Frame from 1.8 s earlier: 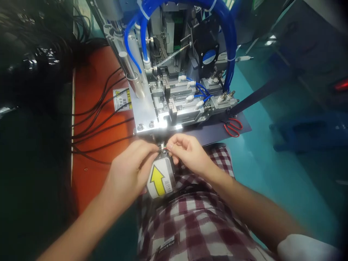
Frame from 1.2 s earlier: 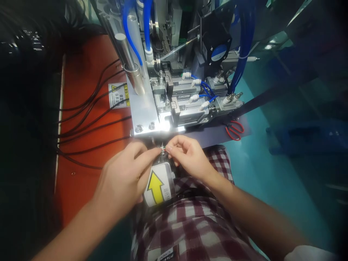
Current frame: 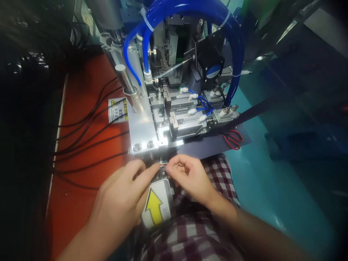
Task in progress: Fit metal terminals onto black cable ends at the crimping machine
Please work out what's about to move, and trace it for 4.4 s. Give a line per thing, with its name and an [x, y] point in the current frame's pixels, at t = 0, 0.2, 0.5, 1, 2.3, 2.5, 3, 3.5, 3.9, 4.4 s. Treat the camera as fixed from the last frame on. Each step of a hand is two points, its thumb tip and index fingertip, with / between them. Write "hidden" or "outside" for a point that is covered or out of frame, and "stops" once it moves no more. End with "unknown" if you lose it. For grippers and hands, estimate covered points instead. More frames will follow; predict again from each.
right hand: [163, 169]/[169, 171] [164, 167]/[169, 170] [165, 166]/[170, 169] [165, 167]/[170, 168] [167, 164]/[169, 167] [168, 165]/[170, 168] [167, 163]/[169, 165] [170, 159]/[168, 161] [165, 162]/[167, 168] [164, 160]/[168, 165]

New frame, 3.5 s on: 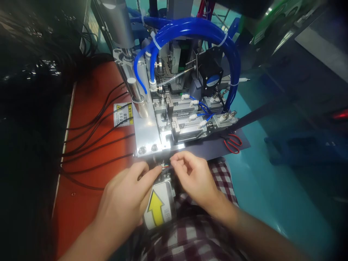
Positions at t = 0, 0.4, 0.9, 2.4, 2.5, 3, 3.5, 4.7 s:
black cable with stripped wires: [83, 185] [81, 186] [83, 185] [80, 186] [79, 186] [83, 185] [87, 184] [96, 187]
left hand: [148, 179]/[158, 169] [148, 177]/[158, 168] [151, 179]/[159, 168] [141, 179]/[154, 170] [140, 178]/[154, 170] [143, 179]/[154, 171] [143, 179]/[154, 170] [118, 189]/[121, 185]
right hand: [171, 161]/[170, 163] [167, 164]/[169, 170] stops

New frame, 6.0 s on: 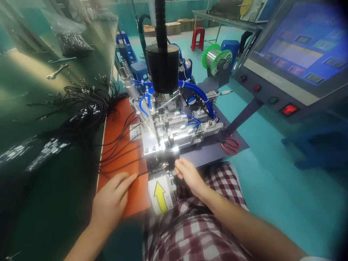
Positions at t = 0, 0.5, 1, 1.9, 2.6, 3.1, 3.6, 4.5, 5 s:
black cable with stripped wires: [120, 178] [120, 160] [123, 169] stops
black cable with stripped wires: hidden hidden hidden [104, 187] [89, 192] [97, 208] [89, 207] [90, 203] [102, 177]
black cable with stripped wires: hidden hidden hidden hidden hidden [84, 212] [11, 222] [60, 219] [69, 176]
left hand: [123, 184]/[136, 178] [126, 161]/[131, 162] [115, 186]/[120, 188] [130, 191]/[141, 185] [80, 193]/[97, 185] [85, 220]/[98, 201] [12, 231]/[17, 226] [49, 231]/[77, 219] unknown
right hand: [173, 160]/[179, 170] [187, 178]/[194, 186] [189, 198]/[197, 204] [155, 191]/[150, 194] [145, 202]/[143, 210] [131, 206]/[128, 217] [77, 211]/[88, 211] [102, 223]/[94, 228] [121, 191]/[124, 196]

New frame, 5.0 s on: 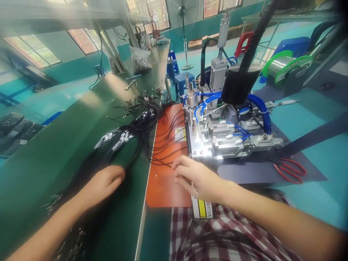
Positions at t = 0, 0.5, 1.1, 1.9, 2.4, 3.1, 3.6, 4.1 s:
black cable with stripped wires: [162, 165] [162, 164] [165, 163] [167, 162] stops
black cable with stripped wires: [135, 158] [138, 140] hidden hidden hidden hidden hidden hidden
right hand: [175, 181]/[176, 185] [181, 185]/[179, 189] [208, 188]/[207, 176] [207, 175]/[207, 175] [208, 174]/[210, 181] [210, 173]/[208, 174] [210, 170]/[209, 174] [211, 170]/[206, 168]

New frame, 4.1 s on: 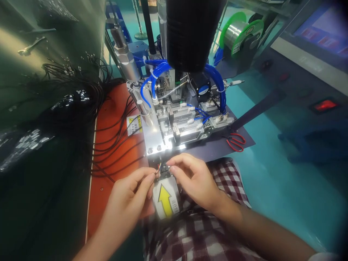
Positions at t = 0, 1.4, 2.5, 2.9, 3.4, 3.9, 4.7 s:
left hand: [158, 175]/[153, 192] [158, 176]/[158, 183] [159, 173]/[155, 181] [159, 174]/[155, 180] [159, 174]/[153, 180] [157, 176]/[154, 181] [160, 177]/[156, 182]
right hand: [172, 168]/[167, 167] [167, 174]/[161, 178] [159, 173]/[162, 175] [159, 173]/[163, 176] [160, 173]/[163, 176] [161, 173]/[163, 176] [163, 172]/[164, 176]

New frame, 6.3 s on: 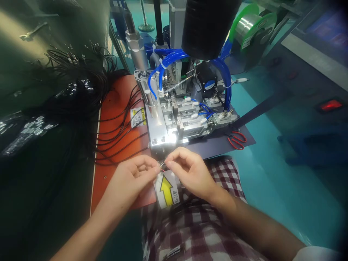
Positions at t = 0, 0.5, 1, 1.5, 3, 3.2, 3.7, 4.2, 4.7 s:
right hand: [166, 162]/[167, 166] [164, 168]/[163, 165] [167, 165]/[163, 164] [168, 166]/[167, 170] [172, 170]/[171, 178] [173, 167]/[172, 173] [168, 165]/[167, 166] [167, 167]/[167, 173] [166, 169]/[166, 174]

